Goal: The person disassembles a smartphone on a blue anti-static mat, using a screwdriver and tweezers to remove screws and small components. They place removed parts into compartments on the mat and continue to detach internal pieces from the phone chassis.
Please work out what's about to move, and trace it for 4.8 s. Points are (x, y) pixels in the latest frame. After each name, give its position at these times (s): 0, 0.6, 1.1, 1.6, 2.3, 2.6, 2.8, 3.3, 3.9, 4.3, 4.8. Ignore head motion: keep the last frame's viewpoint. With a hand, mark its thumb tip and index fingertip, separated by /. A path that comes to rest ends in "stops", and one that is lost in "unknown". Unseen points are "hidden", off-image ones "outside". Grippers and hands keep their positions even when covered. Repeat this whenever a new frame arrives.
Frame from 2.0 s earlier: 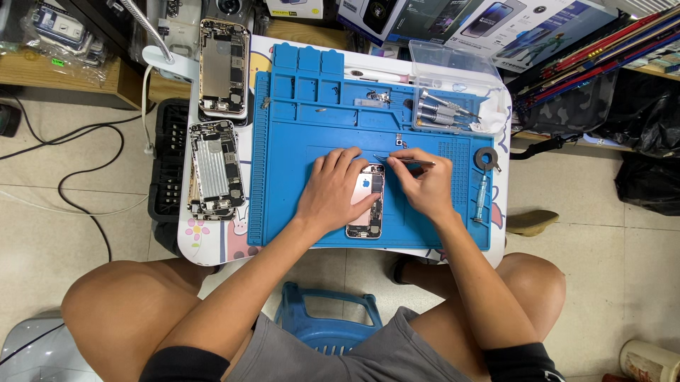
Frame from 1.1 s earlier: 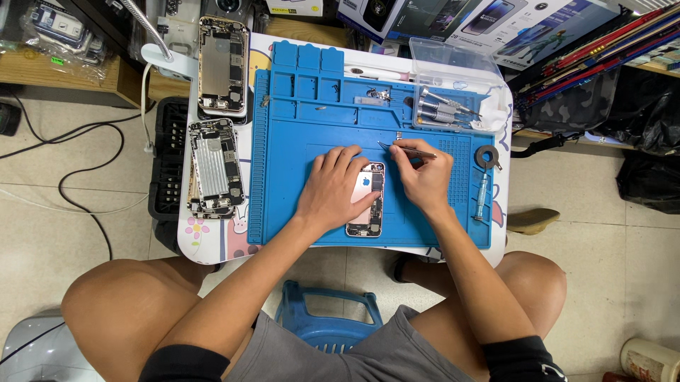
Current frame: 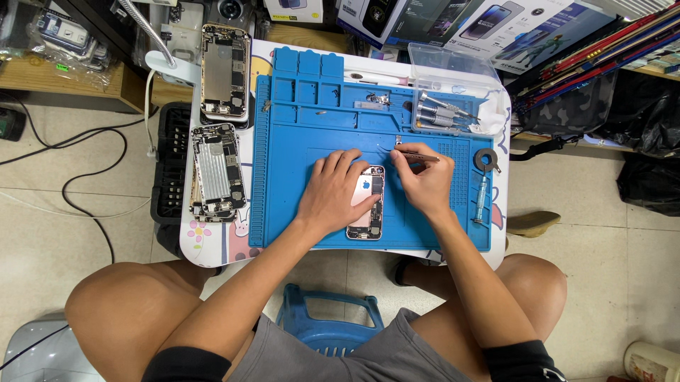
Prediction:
metal tweezers: (411, 156) (462, 174) (474, 161) (467, 157) (447, 161) stops
light blue precision screwdriver: (481, 197) (481, 197) (481, 197) (481, 197) (481, 197) (480, 201) (486, 203) (428, 164) (406, 156) (415, 153) (473, 176)
left hand: (378, 197)/(366, 168) (370, 202)/(365, 166) (365, 226)/(361, 176) (366, 224)/(360, 181) (365, 224)/(360, 180) (365, 223)/(360, 180) (367, 223)/(359, 178) (369, 221)/(360, 173) (368, 219)/(360, 179) (367, 219)/(360, 179) (368, 219)/(361, 174)
right hand: (395, 151)/(395, 149) (433, 176)/(439, 149) (453, 163)/(457, 152) (452, 155)/(455, 145) (490, 175)/(494, 178) (480, 186)/(489, 183) (475, 189)/(487, 187) (431, 162)/(423, 146) (392, 152)/(391, 150) (400, 148)/(403, 147) (473, 173)/(477, 165)

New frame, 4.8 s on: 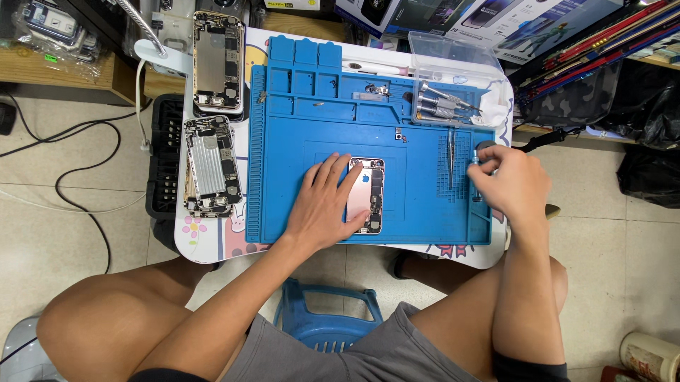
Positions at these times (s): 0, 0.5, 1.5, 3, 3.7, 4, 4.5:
metal tweezers: (450, 158) (450, 158) (451, 151) (382, 183) stops
light blue precision screwdriver: (476, 170) (475, 192) hidden (463, 186) stops
right hand: (476, 167)/(479, 158) (478, 175)/(485, 178) (450, 146)/(456, 144) (374, 172)/(377, 172) stops

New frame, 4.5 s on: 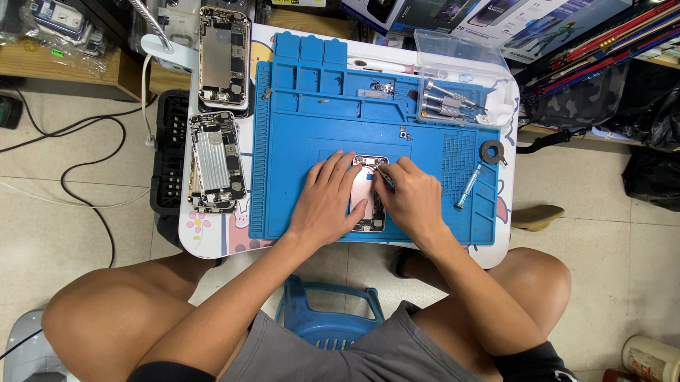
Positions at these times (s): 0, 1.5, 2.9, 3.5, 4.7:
metal tweezers: (387, 178) (386, 179) (379, 160) (377, 160) (390, 163)
right hand: (379, 171)/(381, 171) (375, 172)/(379, 172) (376, 159)/(376, 158) (375, 158)/(376, 158) (380, 166)/(382, 164)

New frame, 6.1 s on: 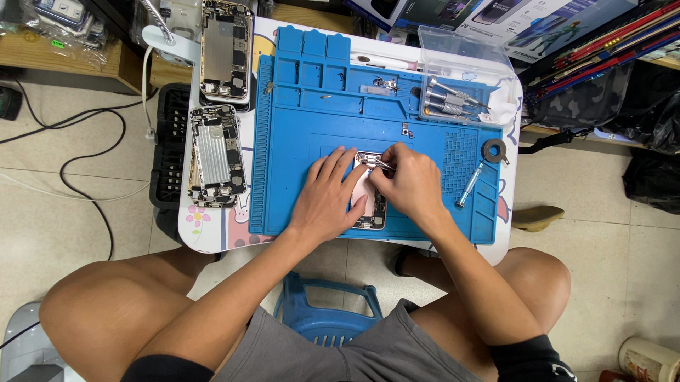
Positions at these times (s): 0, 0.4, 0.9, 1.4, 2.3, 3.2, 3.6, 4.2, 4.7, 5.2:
metal tweezers: (385, 166) (385, 165) (384, 165) (385, 165) (387, 165) (449, 151) (446, 151) (447, 162) stops
light blue precision screwdriver: (470, 184) (470, 184) (470, 184) (470, 184) (470, 184) hidden hidden (470, 184) (496, 180) (442, 143)
right hand: (379, 173)/(387, 164) (379, 172)/(386, 164) (379, 171)/(387, 164) (380, 172)/(385, 165) (381, 169)/(385, 164) (448, 157)/(454, 145) (444, 157)/(453, 147) (471, 183)/(480, 173) (491, 185)/(490, 182) (434, 136)/(433, 134)

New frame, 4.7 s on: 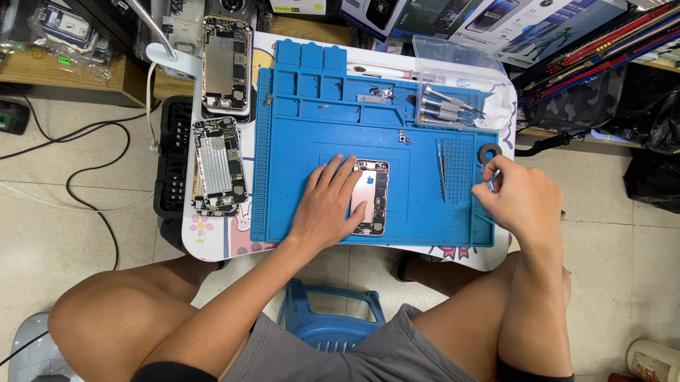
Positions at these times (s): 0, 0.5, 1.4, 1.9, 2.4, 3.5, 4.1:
light blue precision screwdriver: (492, 184) (437, 150) (386, 159) (383, 159) (374, 158) (371, 155) (367, 155)
right hand: (487, 189)/(486, 186) (430, 142)/(428, 141) (380, 156)/(383, 156) (372, 160)/(378, 157) (374, 158)/(373, 155) (376, 153)/(371, 150) (372, 154)/(367, 148)

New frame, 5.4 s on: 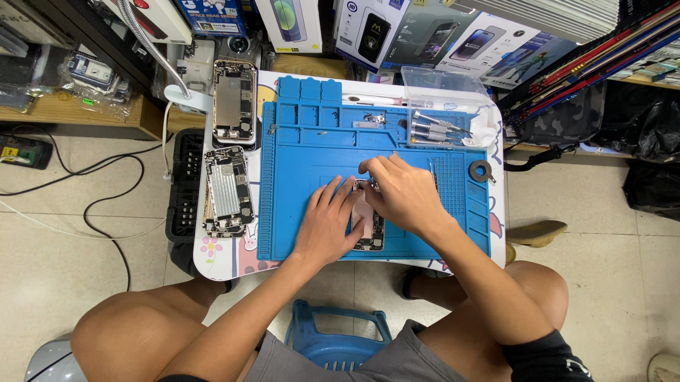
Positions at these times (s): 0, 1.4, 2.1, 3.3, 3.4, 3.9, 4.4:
metal tweezers: (435, 177) (435, 177) (435, 177) (435, 177) (435, 177) (435, 177) (431, 195)
light blue precision screwdriver: (369, 177) (390, 174) (385, 180) (492, 196) (490, 197) (482, 206) hidden
left hand: (364, 221)/(359, 195) (346, 186)/(345, 178) (349, 181)/(351, 179) (354, 189)/(355, 190) stops
right hand: (365, 181)/(366, 172) (378, 169)/(385, 171) (374, 175)/(381, 176) (493, 197)/(494, 184) (483, 199)/(490, 188) (478, 187)/(489, 185) (432, 190)/(428, 183)

